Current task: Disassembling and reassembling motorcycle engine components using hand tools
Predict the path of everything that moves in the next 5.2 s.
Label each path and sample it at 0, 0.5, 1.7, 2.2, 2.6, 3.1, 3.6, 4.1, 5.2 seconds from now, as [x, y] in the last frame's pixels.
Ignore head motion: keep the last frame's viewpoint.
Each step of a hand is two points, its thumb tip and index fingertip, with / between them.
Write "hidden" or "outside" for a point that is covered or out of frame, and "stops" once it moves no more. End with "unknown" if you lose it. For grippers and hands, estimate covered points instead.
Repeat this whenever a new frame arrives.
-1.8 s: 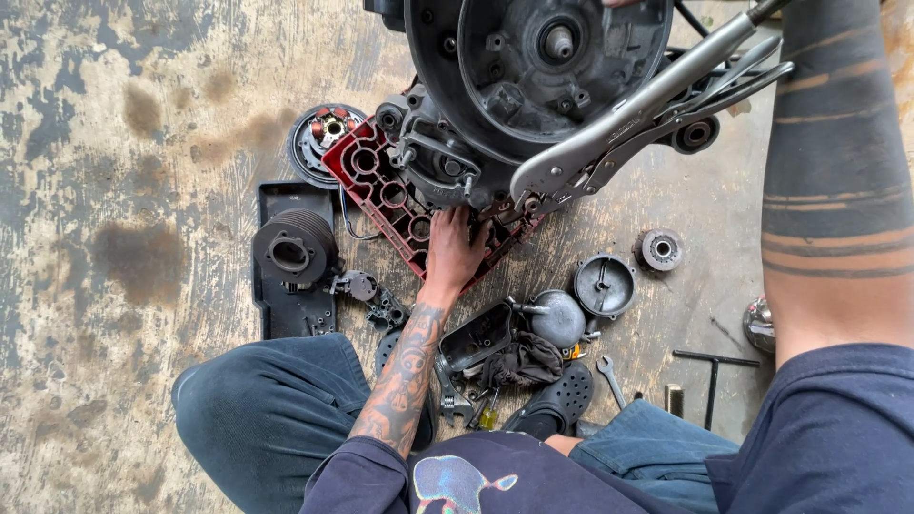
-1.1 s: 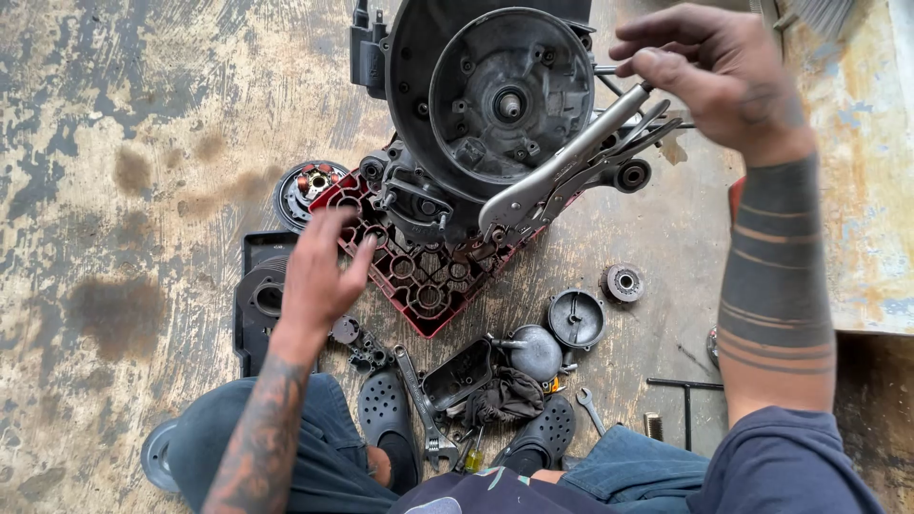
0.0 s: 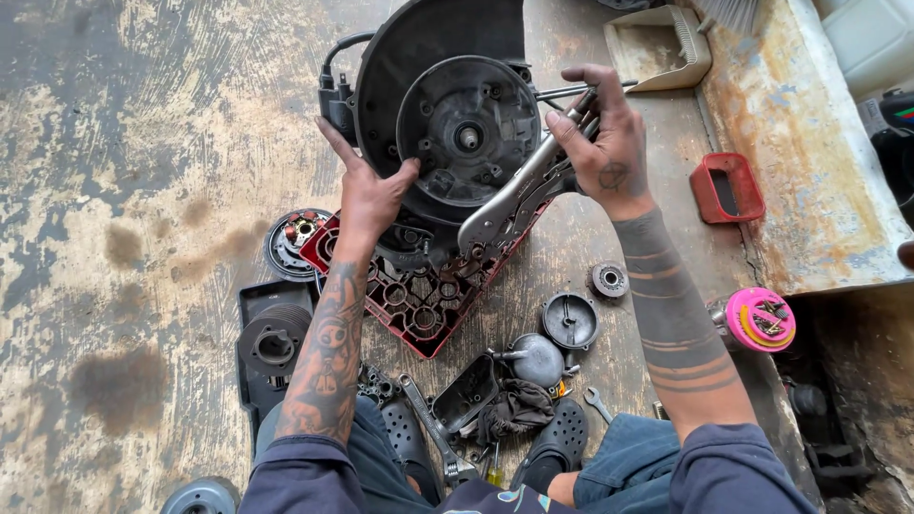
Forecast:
grey engine crankcase: [454, 140] [456, 145] [474, 176] [464, 177] [454, 179] [441, 180] [427, 149] [419, 141] [414, 156]
silver locking pliers: [528, 186] [526, 189] hidden hidden hidden [495, 210] stops
black rubber mallet: hidden hidden hidden [574, 493] [589, 461] [732, 418] [495, 116] [448, 46] [435, 79]
left hand: [408, 164]/[311, 123] [419, 172]/[315, 127] [427, 166]/[415, 162] unknown
right hand: [555, 116]/[564, 74] [561, 118]/[572, 64] outside outside [576, 503]/[601, 489] [699, 481]/[721, 456] [506, 254]/[514, 177] [466, 165]/[454, 108] [463, 172]/[441, 117]

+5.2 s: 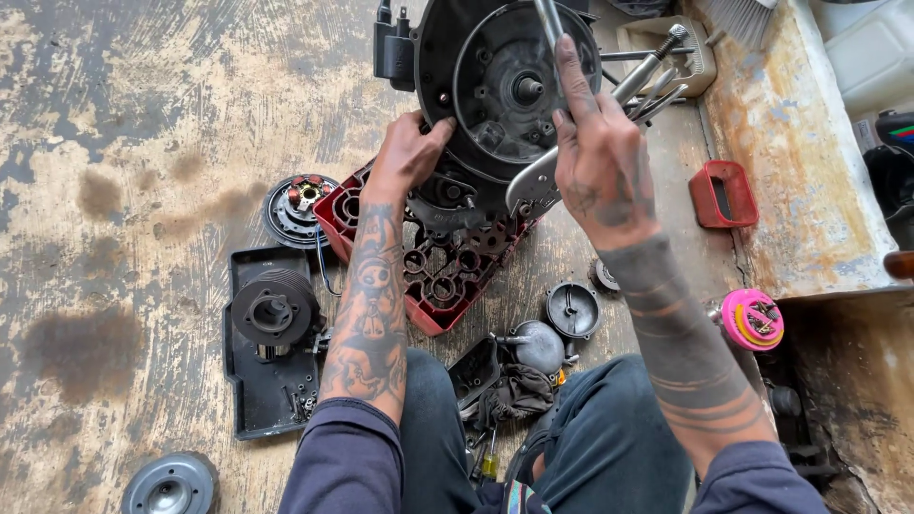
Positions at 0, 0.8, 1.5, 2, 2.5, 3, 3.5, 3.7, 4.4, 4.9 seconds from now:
silver locking pliers: [621, 103] [621, 103] [621, 103] [621, 103] [614, 178] [596, 152] [613, 124] [612, 123] [619, 131] [616, 156]
left hand: [449, 123]/[443, 122] [446, 127]/[447, 132] [438, 128]/[433, 114] [439, 110]/[439, 113] [430, 110]/[434, 131] [436, 125]/[439, 150] [434, 119]/[434, 151] [432, 119]/[431, 151] [428, 126]/[429, 143] [434, 129]/[432, 159]

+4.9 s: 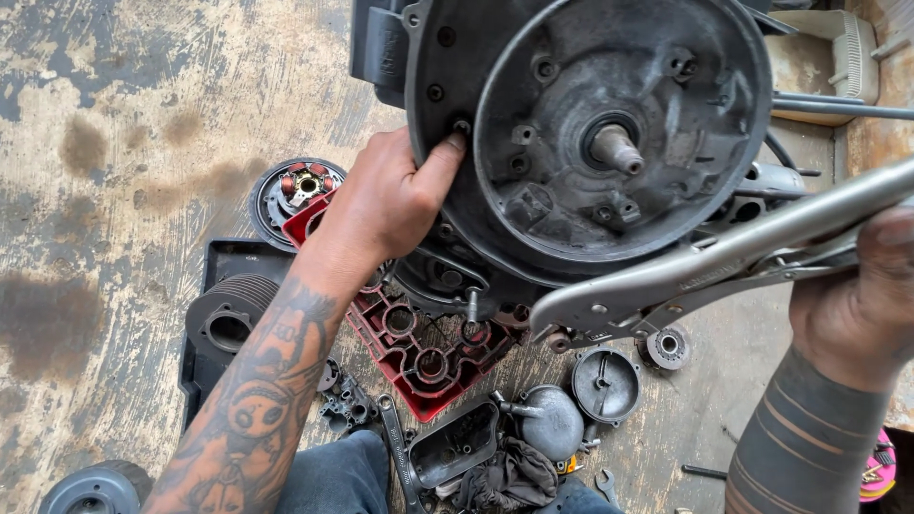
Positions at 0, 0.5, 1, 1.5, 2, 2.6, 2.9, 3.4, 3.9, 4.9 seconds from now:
grey engine crankcase: [578, 143] [587, 148] [588, 148] [586, 148] [575, 132] [580, 129] [571, 150] [562, 152] [564, 188] [557, 294]
silver locking pliers: [735, 257] [732, 275] [739, 273] [734, 271] [713, 249] [682, 246] [667, 254] [652, 279] [646, 318] [589, 407]
left hand: [453, 144]/[445, 184] [456, 147]/[444, 185] [461, 148]/[447, 184] [459, 146]/[448, 180] [455, 137]/[445, 169] [470, 145]/[457, 167] [458, 125]/[450, 150] [445, 137]/[431, 165] [445, 156]/[415, 163] [604, 151]/[578, 126]
right hand: [893, 219]/[866, 231] [892, 234]/[829, 213] [899, 236]/[848, 215] [887, 232]/[880, 226] [845, 218]/outside [846, 206]/outside [801, 201]/[882, 129] [764, 221]/[772, 224] [748, 269]/[770, 268] [669, 440]/[674, 437]

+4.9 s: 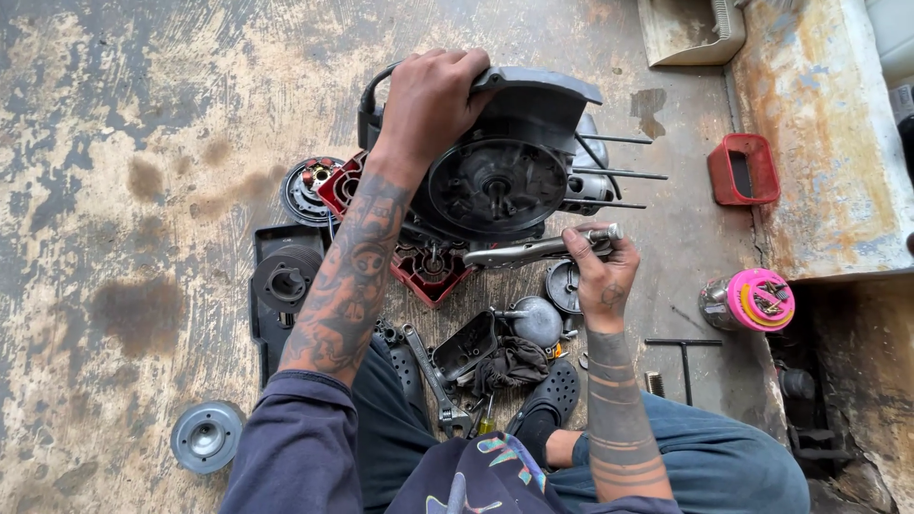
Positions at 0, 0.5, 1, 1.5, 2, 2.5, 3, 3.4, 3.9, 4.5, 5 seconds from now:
grey engine crankcase: [493, 164] [501, 177] [508, 174] [513, 173] [512, 182] [515, 185] [522, 183] [524, 182] [525, 180] [521, 182] [532, 177]
silver locking pliers: [540, 248] [547, 265] [555, 274] [547, 259] [545, 268] [549, 265] [556, 279] [556, 276] [552, 269] [550, 283] [558, 273]
left hand: [496, 83]/[479, 73] [486, 95]/[496, 76] [493, 120]/[486, 99] [495, 113]/[491, 103] [501, 129]/[498, 115] [488, 149]/[481, 147] [479, 156]/[476, 155] [484, 160]/[474, 158] [483, 163]/[474, 157] [489, 167]/[485, 155] [496, 169]/[494, 164]
right hand: [572, 234]/[576, 233] [580, 250]/[581, 254] [585, 264]/[594, 270] [572, 261]/[576, 267] [566, 267]/[571, 266] [568, 263]/[573, 261] [600, 285]/[603, 287] [602, 284]/[602, 293] [592, 272]/[592, 278] [605, 286]/[602, 298] [611, 274]/[606, 282]

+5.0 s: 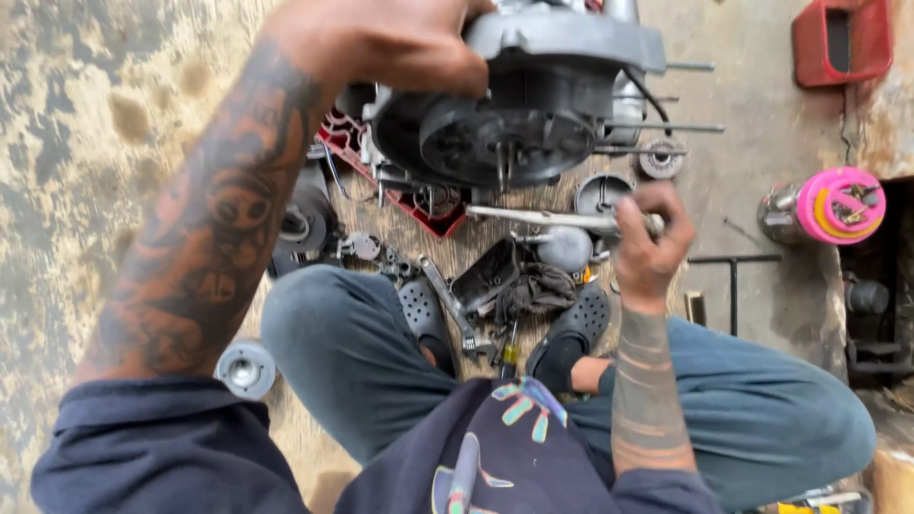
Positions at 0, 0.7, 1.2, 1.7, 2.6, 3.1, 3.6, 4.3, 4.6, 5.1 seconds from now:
grey engine crankcase: [511, 97] [491, 125] [503, 121] [511, 131] [498, 111] [482, 93] [468, 75] [488, 94] [487, 109] [491, 109]
silver locking pliers: [560, 220] [558, 230] [556, 226] [561, 231] [536, 223] stops
black rubber mallet: hidden hidden hidden hidden hidden [619, 392] [606, 361] [878, 5] outside outside
left hand: [454, 92]/[456, 82] [451, 90]/[470, 82] [468, 77]/[490, 56] [477, 77]/[476, 75] [445, 68]/[446, 41] unknown
right hand: [632, 212]/[625, 222] [634, 223]/[635, 227] [624, 190]/[623, 194] [631, 199]/[630, 209] [601, 249]/[647, 191] [668, 444]/[677, 445] [619, 391]/[630, 380] [903, 109]/[874, 109] [776, 16]/[750, 25] outside

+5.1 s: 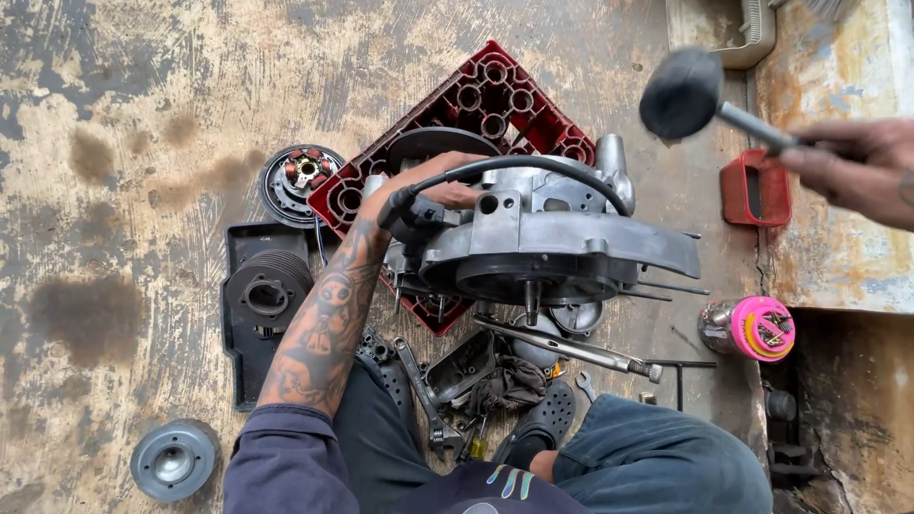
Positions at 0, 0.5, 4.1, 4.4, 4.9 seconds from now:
grey engine crankcase: [526, 240] [526, 241] [526, 210] [531, 208] [526, 203]
black rubber mallet: [721, 111] [728, 167] hidden [890, 216] [674, 38]
left hand: [484, 190]/[501, 179] [493, 198]/[498, 189] [401, 272]/[417, 290] [407, 256]/[417, 276] [401, 251]/[405, 273]
right hand: [791, 163]/[775, 163] [823, 192]/[803, 180] [734, 461]/[731, 454] outside/[898, 306] [772, 54]/[805, 58]

